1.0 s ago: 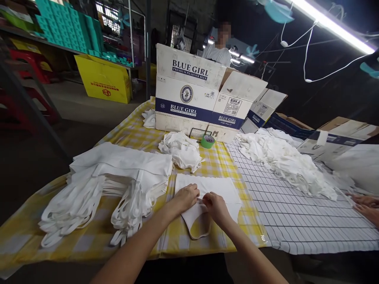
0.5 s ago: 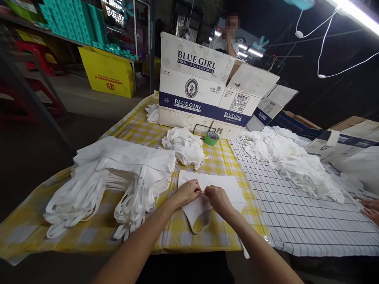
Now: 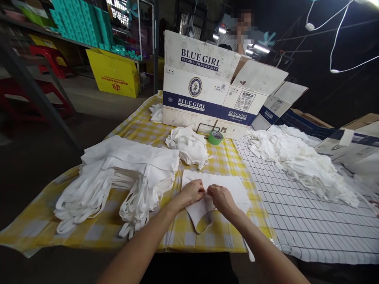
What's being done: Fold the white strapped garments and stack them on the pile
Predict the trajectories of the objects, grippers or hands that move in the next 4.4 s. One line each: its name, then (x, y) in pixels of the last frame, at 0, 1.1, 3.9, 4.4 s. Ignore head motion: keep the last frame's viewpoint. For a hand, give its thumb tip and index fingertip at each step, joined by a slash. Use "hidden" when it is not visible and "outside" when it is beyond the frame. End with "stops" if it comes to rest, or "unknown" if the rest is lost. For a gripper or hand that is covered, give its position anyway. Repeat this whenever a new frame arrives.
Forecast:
white strapped garment: (215, 193) (220, 193) (135, 157) (141, 154)
left hand: (205, 194)/(204, 197) (193, 183)/(194, 172) (108, 136)/(107, 140) (137, 137)/(135, 130)

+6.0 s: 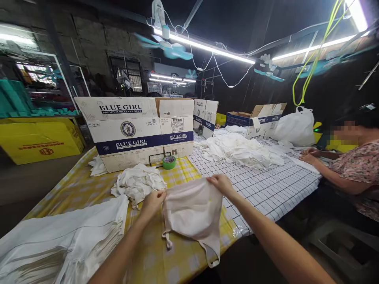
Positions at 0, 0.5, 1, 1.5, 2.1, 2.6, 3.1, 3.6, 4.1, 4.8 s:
white strapped garment: (192, 211) (181, 238) (177, 232) (180, 209) (170, 207) hidden outside (176, 229) (173, 221) (178, 218)
right hand: (208, 177)/(213, 184) (187, 282)/outside (223, 200)/(223, 207) (233, 157)/(235, 164) (276, 130)/(270, 125) (376, 151)/(366, 138) (240, 198)/(242, 199) (200, 198)/(201, 199) (199, 191)/(196, 185) (215, 235)/(215, 243)

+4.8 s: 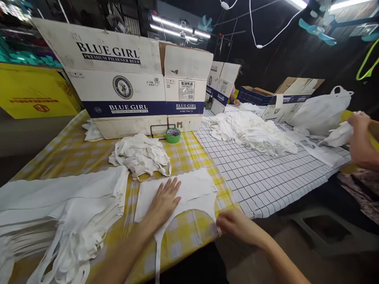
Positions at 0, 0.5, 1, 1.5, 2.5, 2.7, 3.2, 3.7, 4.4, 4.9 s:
white strapped garment: (181, 196) (174, 197) (173, 198) (173, 200) (182, 202) (180, 199) (176, 198) stops
left hand: (177, 197)/(180, 183) (210, 193)/(215, 184) (211, 193)/(216, 184) (211, 193)/(216, 186) (250, 219)/(253, 235) (244, 217)/(245, 231) (197, 198)/(197, 192) (194, 194)/(196, 195) stops
right hand: (220, 218)/(219, 225) (220, 247)/(218, 259) outside (305, 282)/(302, 276) (257, 220)/(249, 208) (241, 220)/(233, 212) (214, 196)/(212, 198) (203, 193)/(201, 194) (201, 192)/(194, 192) (201, 191)/(196, 193)

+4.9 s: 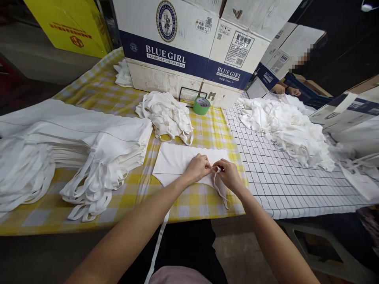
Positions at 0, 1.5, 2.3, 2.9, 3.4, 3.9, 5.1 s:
white strapped garment: (189, 166) (194, 165) (196, 168) (195, 171) (194, 172) (186, 183) (190, 170)
left hand: (213, 169)/(213, 171) (213, 171)/(215, 169) (176, 167)/(183, 157) (172, 171)/(181, 160) (172, 171)/(180, 160) (176, 206)/(189, 185) (181, 197)/(176, 208)
right hand: (219, 169)/(213, 169) (234, 224)/(229, 222) (184, 238)/(180, 226) (165, 241)/(157, 248) outside outside (179, 209)/(180, 196)

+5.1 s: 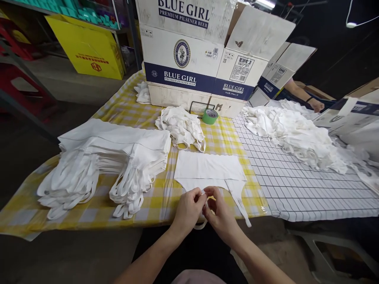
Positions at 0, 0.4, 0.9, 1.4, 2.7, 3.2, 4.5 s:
white strapped garment: (210, 172) (208, 170) (210, 172) (209, 171) (211, 172) (212, 172) (218, 170)
left hand: (206, 195)/(202, 205) (198, 186)/(197, 195) (199, 179)/(201, 176) (200, 171)/(200, 171) (196, 172)/(196, 173) (196, 176)/(199, 173) (195, 167)/(198, 155)
right hand: (205, 205)/(204, 194) (204, 190)/(199, 189) (206, 174)/(204, 178) (207, 171)/(204, 174) (201, 170)/(199, 173) (202, 177)/(201, 179) (229, 220)/(224, 209)

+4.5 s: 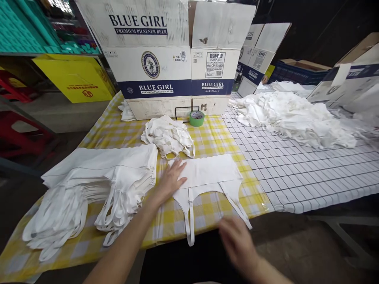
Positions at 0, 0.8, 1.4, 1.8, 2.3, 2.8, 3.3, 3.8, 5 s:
white strapped garment: (206, 176) (208, 177) (203, 188) (24, 278) (117, 172) (120, 169) (100, 169) stops
white strapped garment: hidden hidden hidden hidden hidden hidden (161, 130) (151, 119) (207, 161)
left hand: (185, 176)/(187, 163) (169, 171)/(171, 168) (132, 193)/(133, 175) unknown
right hand: (225, 229)/(218, 218) (229, 160)/(231, 160) unknown

